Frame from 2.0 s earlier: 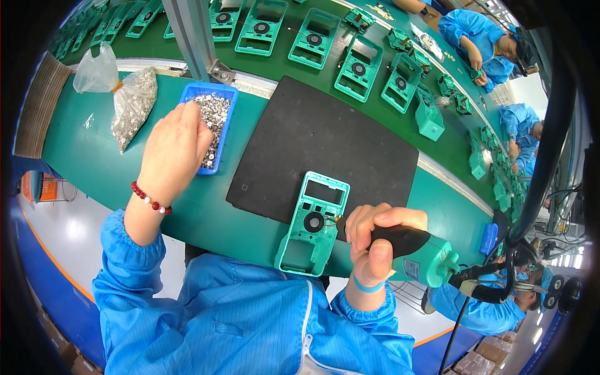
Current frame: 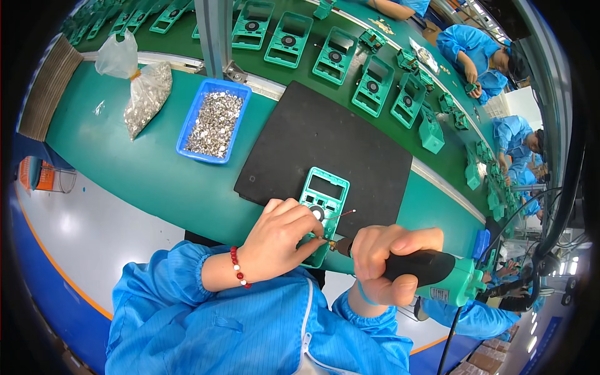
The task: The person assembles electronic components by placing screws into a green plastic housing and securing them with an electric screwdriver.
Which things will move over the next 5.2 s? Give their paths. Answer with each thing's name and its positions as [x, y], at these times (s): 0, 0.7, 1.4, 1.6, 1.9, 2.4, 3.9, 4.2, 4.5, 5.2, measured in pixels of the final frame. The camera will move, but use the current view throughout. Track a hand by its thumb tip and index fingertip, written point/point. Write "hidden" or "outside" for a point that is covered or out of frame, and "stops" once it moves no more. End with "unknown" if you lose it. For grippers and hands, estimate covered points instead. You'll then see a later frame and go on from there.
green and black electric screwdriver: [436, 274] [404, 281] [390, 249] [388, 246] [382, 241] [385, 244] [451, 277] [439, 289] [428, 300] [353, 224]
left hand: [318, 243]/[316, 236] [314, 246]/[319, 232] [292, 269]/[284, 261] [292, 269]/[282, 261] [292, 267]/[283, 260] [296, 255]/[292, 245] [301, 241]/[312, 230] [302, 246]/[305, 234] [300, 250]/[304, 237] [276, 266]/[273, 257]
right hand: [400, 294]/[404, 245] [340, 295]/[364, 253] [365, 255]/[366, 222] [362, 252]/[363, 220] [352, 246]/[356, 217] [354, 241]/[359, 216] [424, 312]/[412, 243] [393, 319]/[404, 252] [371, 331]/[392, 261] [308, 232]/[322, 191]

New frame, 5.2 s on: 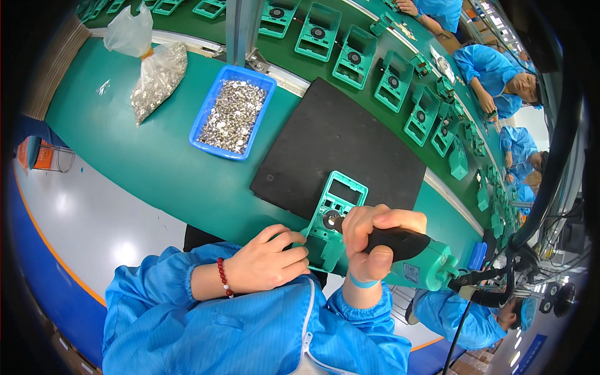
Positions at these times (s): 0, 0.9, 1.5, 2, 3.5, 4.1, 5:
green and black electric screwdriver: [415, 254] [413, 237] [487, 289] [492, 297] [501, 276] [513, 261] [513, 261]
green plastic housing: [332, 221] [334, 220] [334, 220] [334, 220] [336, 215] [415, 53] [456, 69]
green plastic housing: [394, 82] [394, 82] [394, 82] [394, 82] [394, 82] [394, 82] [423, 94]
left hand: [303, 273]/[302, 265] [305, 249]/[312, 239] [256, 111]/[252, 109] [332, 220]/[342, 209] [352, 306]/[356, 290] [519, 193]/[528, 177] [516, 136]/[517, 126]
right hand: [378, 262]/[381, 217] [378, 237]/[384, 204] [499, 299]/[493, 266] [505, 324]/[493, 272] [505, 279]/[512, 264] [537, 286]/[551, 245] [509, 137]/[504, 140]

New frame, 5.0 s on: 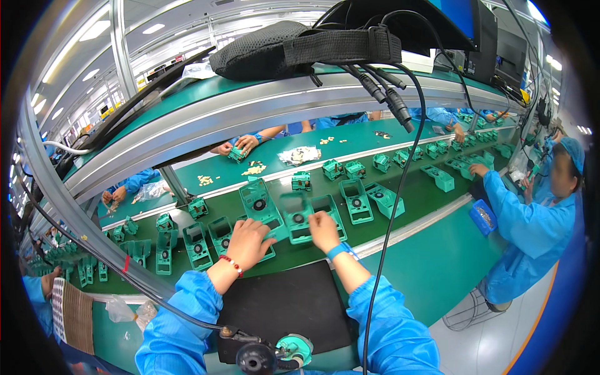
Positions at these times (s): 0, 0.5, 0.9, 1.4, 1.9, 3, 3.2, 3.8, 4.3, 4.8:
green and black electric screwdriver: [293, 351] [293, 351] [293, 351] [278, 368] [295, 370] [244, 372] [242, 371] [249, 365] [246, 361] [244, 355]
green plastic housing: [262, 210] [295, 225] [295, 243] stops
green plastic housing: [298, 217] [329, 235] [265, 292] [236, 320] [258, 362] [239, 364] stops
left hand: [274, 243]/[269, 236] [297, 242]/[292, 227] [219, 275]/[227, 277] [180, 339]/[187, 337] outside [170, 341]/[169, 340] [170, 339]/[168, 338] [207, 372]/[203, 369] outside outside
right hand: [311, 215]/[316, 218] [344, 238]/[343, 239] [277, 305]/[273, 290] outside/[234, 365] outside/[246, 360] [196, 371]/[209, 358] [196, 369]/[206, 358] [203, 363]/[212, 354] [201, 361]/[210, 352] [200, 355]/[209, 349]

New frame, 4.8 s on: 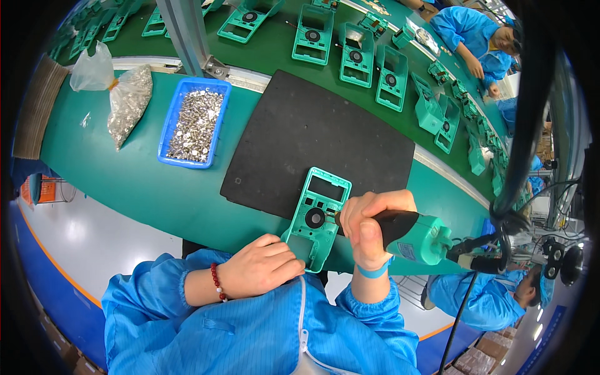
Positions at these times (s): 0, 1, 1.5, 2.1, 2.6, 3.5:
green and black electric screwdriver: [411, 234] [414, 336] [403, 297] [391, 273] [385, 263] [416, 341]
green plastic housing: [315, 219] [300, 227] [300, 227] [300, 227] [299, 217] [287, 239]
left hand: [296, 276]/[298, 269] [296, 273]/[294, 264] [171, 145]/[170, 135] [217, 180]/[212, 174] [274, 269]/[281, 261] [277, 276]/[274, 270]
right hand: [359, 222]/[372, 206] outside/[354, 320] [338, 306]/[358, 269] [330, 270]/[349, 240] [320, 258]/[338, 229] outside/[357, 327]

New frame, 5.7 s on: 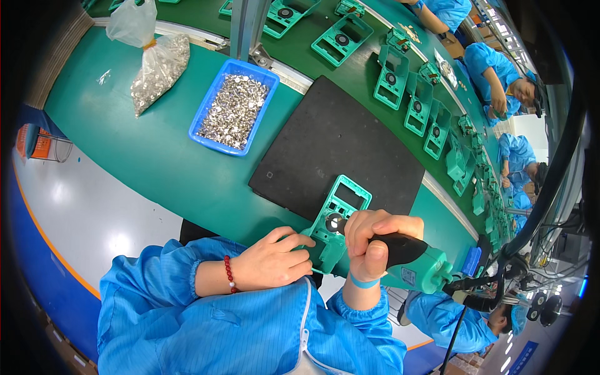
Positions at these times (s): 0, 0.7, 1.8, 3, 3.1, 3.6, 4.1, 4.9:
green and black electric screwdriver: [413, 260] [411, 245] [474, 269] [434, 246] [434, 246] [434, 246] [461, 269] [463, 273]
green plastic housing: [335, 223] [337, 226] [407, 165] [469, 137] [464, 138] [450, 142] stops
green plastic housing: [418, 105] [418, 105] [418, 105] [467, 158] [463, 162] [422, 132] [328, 212] [336, 222]
left hand: [305, 273]/[302, 267] [319, 275]/[323, 265] [479, 248]/[475, 239] [502, 180]/[500, 172] [499, 181]/[497, 172] [514, 178]/[505, 159] [387, 307]/[390, 293] [340, 324]/[335, 317]
right hand: [364, 251]/[383, 225] [370, 241]/[384, 223] [521, 285]/[514, 238] [514, 214]/[513, 212] [511, 222]/[511, 218] [513, 259]/[522, 240] [487, 322]/[511, 290] [477, 312]/[504, 277]

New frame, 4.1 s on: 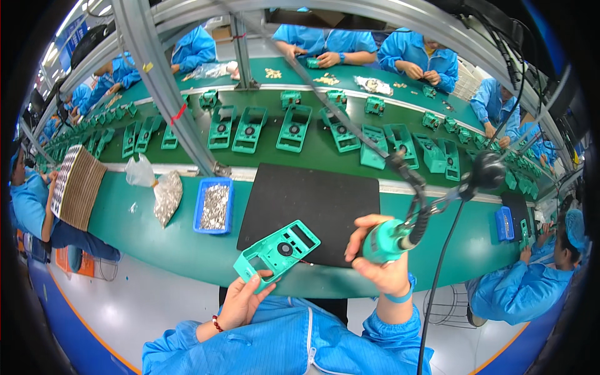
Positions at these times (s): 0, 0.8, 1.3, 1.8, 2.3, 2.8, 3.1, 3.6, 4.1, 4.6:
green and black electric screwdriver: [383, 242] [377, 243] [380, 228] [358, 240] [341, 252] [337, 266] [329, 269] [331, 269] [332, 254] [328, 247]
green plastic housing: [278, 253] [290, 258] stops
left hand: [253, 275]/[268, 271] [247, 302]/[254, 303] [204, 208]/[201, 208] [245, 240]/[242, 237] [258, 253]/[257, 246] [257, 254]/[252, 248] [253, 256]/[254, 249] [249, 259]/[253, 246] [197, 202]/[195, 201] [206, 211]/[202, 206]
right hand: [349, 266]/[359, 220] [309, 255]/[329, 214] [304, 217]/[324, 191] [274, 230]/[279, 210] [238, 228]/[251, 214] [237, 239]/[250, 223] [224, 247]/[240, 229] [227, 254]/[232, 229] [247, 229]/[259, 217] [242, 224]/[256, 214]

